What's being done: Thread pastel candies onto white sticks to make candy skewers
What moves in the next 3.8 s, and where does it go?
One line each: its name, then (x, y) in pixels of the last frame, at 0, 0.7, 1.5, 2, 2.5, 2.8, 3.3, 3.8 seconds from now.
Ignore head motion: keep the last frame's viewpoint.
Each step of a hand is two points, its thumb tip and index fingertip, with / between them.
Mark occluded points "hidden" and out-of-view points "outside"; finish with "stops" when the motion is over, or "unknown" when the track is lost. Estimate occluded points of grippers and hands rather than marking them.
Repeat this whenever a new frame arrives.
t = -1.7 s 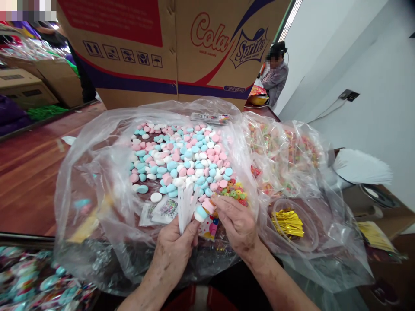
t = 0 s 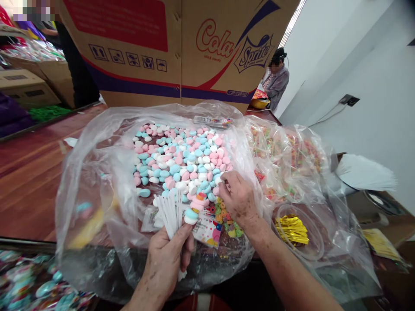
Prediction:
right hand: (224, 183)/(218, 183) (209, 186)/(205, 183) (213, 196)/(211, 189) (212, 191)/(213, 186) (210, 196)/(211, 193) (221, 185)/(221, 177) (218, 195)/(209, 189) (216, 205)/(202, 198)

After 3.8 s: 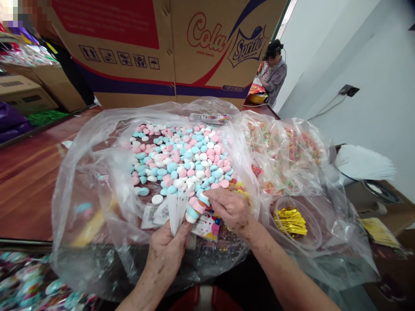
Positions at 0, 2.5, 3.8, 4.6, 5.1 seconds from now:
bundle of white sticks: (176, 213) (203, 237) (183, 212) (181, 202) (169, 207)
candy skewer with white end candies: (196, 207) hidden (325, 205) stops
candy skewer with pink end candy: hidden hidden hidden (202, 198) (193, 201)
left hand: (192, 220)/(187, 232) (218, 250)/(217, 262) (198, 219)/(193, 230) (200, 210)/(193, 219) (188, 215)/(184, 227)
right hand: (213, 200)/(199, 194) (317, 174)/(315, 162) (206, 197)/(206, 204) (205, 194)/(208, 200) (210, 205)/(202, 207)

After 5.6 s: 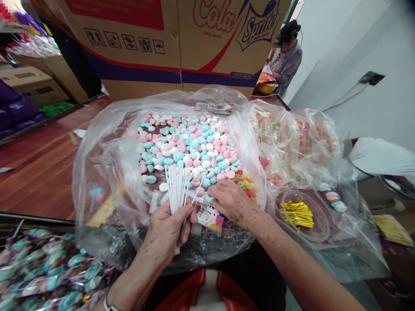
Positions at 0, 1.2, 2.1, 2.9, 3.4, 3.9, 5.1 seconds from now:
bundle of white sticks: (177, 194) (188, 195) (187, 197) (190, 191) (192, 191) (199, 197) (200, 197)
candy skewer with pink end candy: (198, 190) (209, 197) (207, 197) (208, 195) (210, 195) (215, 200) (216, 201)
left hand: (194, 203)/(192, 214) (201, 208)/(195, 223) (200, 211)/(199, 212) (205, 204)/(200, 216) (206, 204)/(201, 217) (207, 210)/(203, 223) (208, 210)/(206, 220)
right hand: (211, 198)/(210, 200) (223, 178)/(223, 174) (220, 187)/(213, 177) (255, 186)/(248, 186) (228, 185)/(222, 183) (232, 179)/(231, 181) (230, 191)/(228, 184)

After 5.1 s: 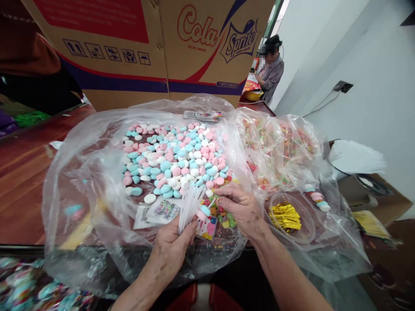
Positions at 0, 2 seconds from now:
bundle of white sticks: (188, 208) (170, 205)
candy skewer with pink end candy: (204, 212) (188, 207)
left hand: (196, 222)/(195, 232) (187, 214)/(183, 226)
right hand: (218, 201)/(216, 193) (223, 183)/(220, 181)

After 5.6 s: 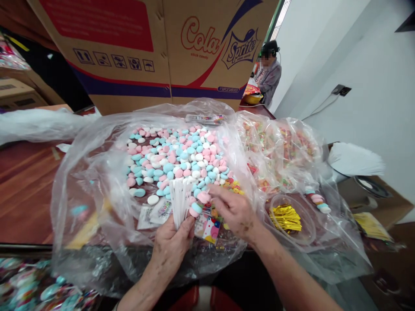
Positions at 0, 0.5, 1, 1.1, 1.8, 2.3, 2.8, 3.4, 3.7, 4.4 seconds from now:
bundle of white sticks: hidden hidden (189, 207) (190, 207) (189, 207) (190, 208) (189, 209) (181, 206) stops
candy skewer with pink end candy: (199, 205) (203, 206) (207, 207) (207, 206) (207, 206) (208, 207) (208, 209) (201, 207) (197, 205) (199, 204)
right hand: (218, 196)/(208, 187) (233, 192)/(229, 193) (221, 190)/(219, 185) (219, 191)/(218, 187) (221, 193)/(216, 192) (221, 192)/(219, 190) (218, 200)/(215, 196) (227, 173)/(221, 171) (224, 170)/(216, 166) (216, 180)/(208, 177)

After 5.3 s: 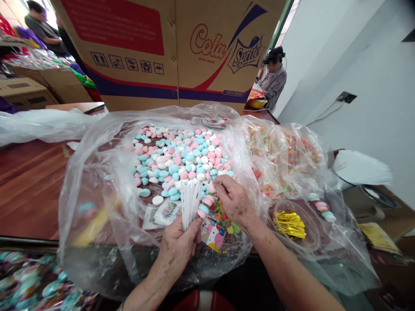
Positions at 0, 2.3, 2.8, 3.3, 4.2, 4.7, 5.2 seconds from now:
bundle of white sticks: (189, 205) (185, 209) (186, 209) (188, 209) (191, 213) (169, 203) (156, 202)
candy skewer with pink end candy: (206, 204) (200, 204) (337, 190) (320, 199) (319, 207) stops
right hand: (218, 186)/(213, 187) (208, 209)/(205, 189) (349, 187)/(354, 170) (324, 204)/(323, 191) (203, 212)/(205, 220) (218, 186)/(214, 184) (211, 183)/(206, 179)

